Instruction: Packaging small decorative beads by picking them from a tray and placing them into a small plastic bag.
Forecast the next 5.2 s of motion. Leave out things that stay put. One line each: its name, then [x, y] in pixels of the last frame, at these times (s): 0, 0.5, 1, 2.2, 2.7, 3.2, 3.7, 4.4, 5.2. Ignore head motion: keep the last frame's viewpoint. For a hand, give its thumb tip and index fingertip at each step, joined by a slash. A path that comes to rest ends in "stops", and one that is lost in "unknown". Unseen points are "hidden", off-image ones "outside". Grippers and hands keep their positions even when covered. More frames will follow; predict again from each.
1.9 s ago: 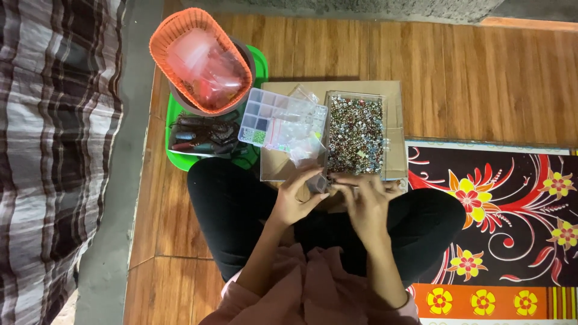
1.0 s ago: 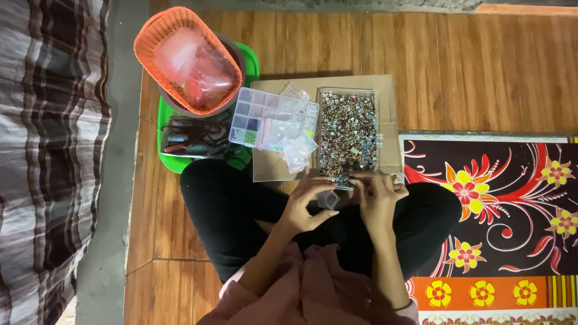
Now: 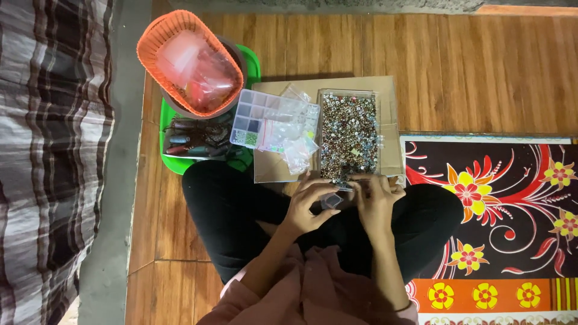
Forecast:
right hand: [348, 179]/[358, 185] [351, 181]/[353, 181] [352, 198]/[354, 199] [347, 196]/[354, 198] [333, 168]/[340, 166] [337, 173]/[342, 174] [345, 197]/[348, 195] [326, 159]/[332, 158] [334, 172]/[341, 171]

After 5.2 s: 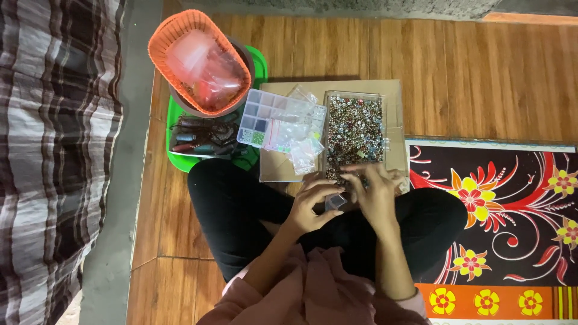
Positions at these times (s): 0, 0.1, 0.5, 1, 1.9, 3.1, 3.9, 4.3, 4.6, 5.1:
right hand: [340, 172]/[347, 171] [336, 169]/[342, 165] [333, 164]/[341, 164] [347, 201]/[350, 196] [343, 160]/[347, 162] [355, 177]/[363, 179] [352, 177]/[363, 178] [351, 203]/[353, 200] [353, 174]/[359, 174] [356, 179]/[364, 182]

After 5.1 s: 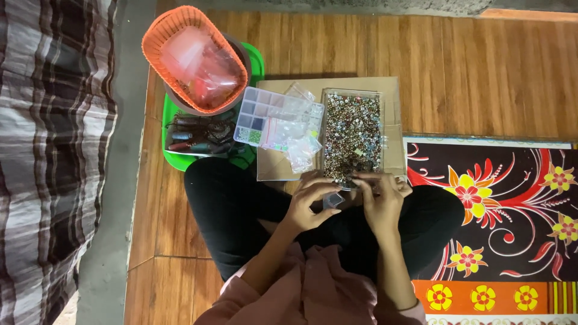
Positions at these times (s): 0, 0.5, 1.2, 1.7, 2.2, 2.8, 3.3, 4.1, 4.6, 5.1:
small clear plastic bag: [332, 200] [333, 201] [332, 201] [333, 203] [333, 203] [347, 207] [362, 211] [358, 207] stops
left hand: [339, 209]/[338, 189] [341, 210]/[339, 189] [339, 210]/[337, 189] [340, 213]/[337, 192] [340, 213]/[338, 192] [361, 218]/[358, 192] [369, 220]/[370, 197] [366, 216]/[364, 193] stops
right hand: [355, 178]/[363, 181] [358, 182]/[364, 180] [356, 182]/[363, 181] [359, 180]/[366, 179] [354, 183]/[361, 183] [375, 183]/[385, 180] [369, 182]/[380, 181] [377, 191]/[386, 190] [369, 185]/[378, 184] [380, 197]/[385, 195]

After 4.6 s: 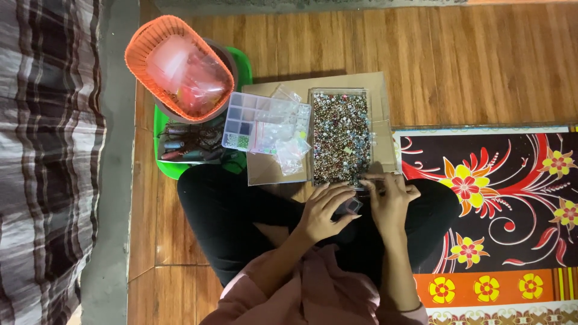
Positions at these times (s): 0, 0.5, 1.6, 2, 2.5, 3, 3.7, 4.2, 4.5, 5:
right hand: [361, 181]/[369, 180] [371, 194]/[377, 192] [358, 184]/[366, 182] [365, 196]/[371, 193] [353, 178]/[367, 182] [364, 186]/[370, 183] [356, 183]/[362, 179] [365, 200]/[371, 197] [369, 189]/[375, 185] [368, 188]/[375, 184]

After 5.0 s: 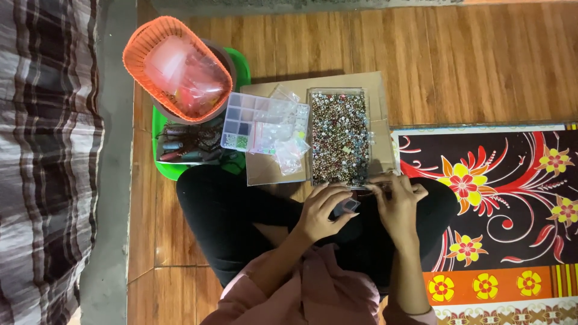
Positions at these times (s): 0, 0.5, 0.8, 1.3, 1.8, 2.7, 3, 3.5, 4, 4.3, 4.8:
right hand: [366, 186]/[373, 182] [363, 182]/[372, 180] [360, 179]/[373, 182] [361, 179]/[370, 180] [363, 179]/[376, 185] [360, 176]/[366, 175] [360, 177]/[366, 176] [367, 176]/[372, 177] [360, 179]/[365, 175] stops

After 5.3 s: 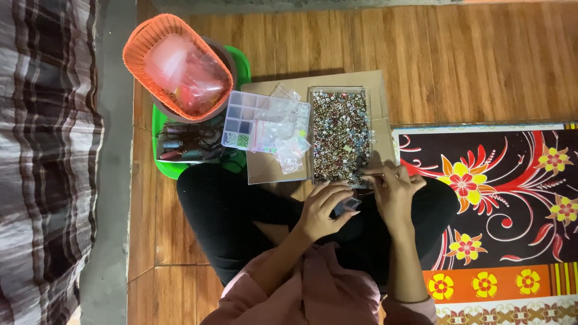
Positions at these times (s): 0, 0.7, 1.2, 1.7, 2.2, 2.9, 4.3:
right hand: [367, 172]/[366, 173] [363, 178]/[374, 179] [367, 193]/[370, 192] [361, 176]/[366, 174] [366, 182]/[372, 180] [363, 172]/[366, 169] [354, 175]/[359, 170]

